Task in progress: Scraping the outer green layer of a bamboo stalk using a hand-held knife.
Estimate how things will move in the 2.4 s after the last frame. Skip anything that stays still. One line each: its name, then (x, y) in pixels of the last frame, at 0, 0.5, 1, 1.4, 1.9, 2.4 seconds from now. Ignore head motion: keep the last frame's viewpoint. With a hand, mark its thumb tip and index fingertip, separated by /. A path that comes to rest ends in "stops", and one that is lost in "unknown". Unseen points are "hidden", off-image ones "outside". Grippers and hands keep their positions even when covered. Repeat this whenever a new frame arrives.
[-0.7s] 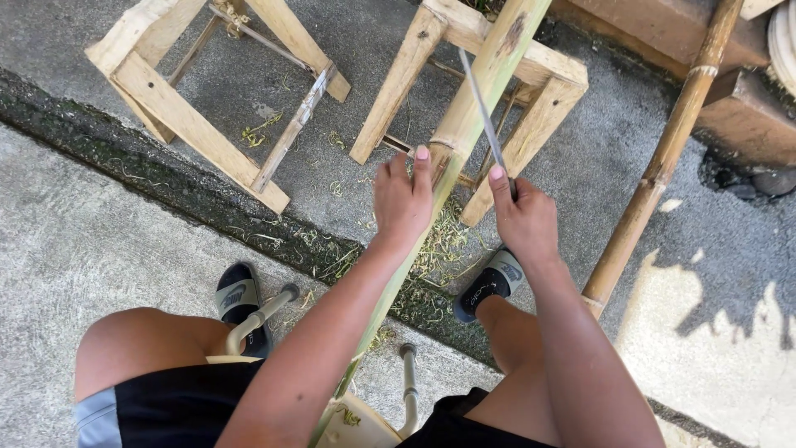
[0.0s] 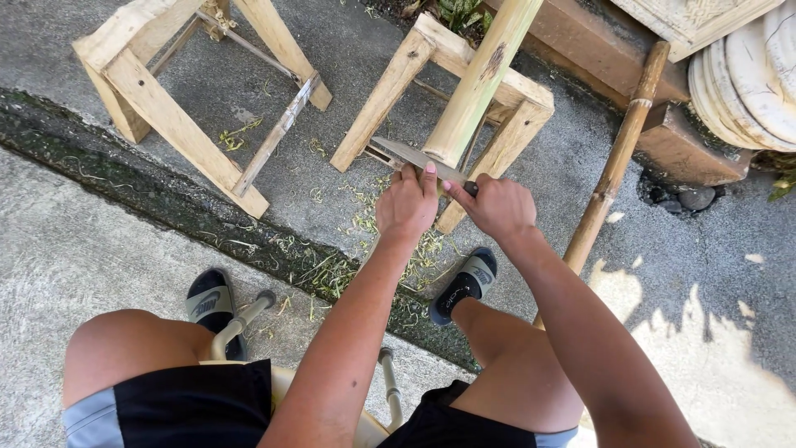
knife with dark handle: (429, 165) (425, 162) (426, 145) (429, 172) (433, 170) (438, 172)
left hand: (428, 165)/(409, 170) (427, 164)/(406, 161) (422, 155)/(421, 175) (381, 125)/(416, 169) (393, 117)/(418, 164) (402, 113)/(420, 165)
right hand: (446, 186)/(484, 205) (439, 182)/(478, 208) (434, 175)/(469, 195) (439, 188)/(478, 215) stops

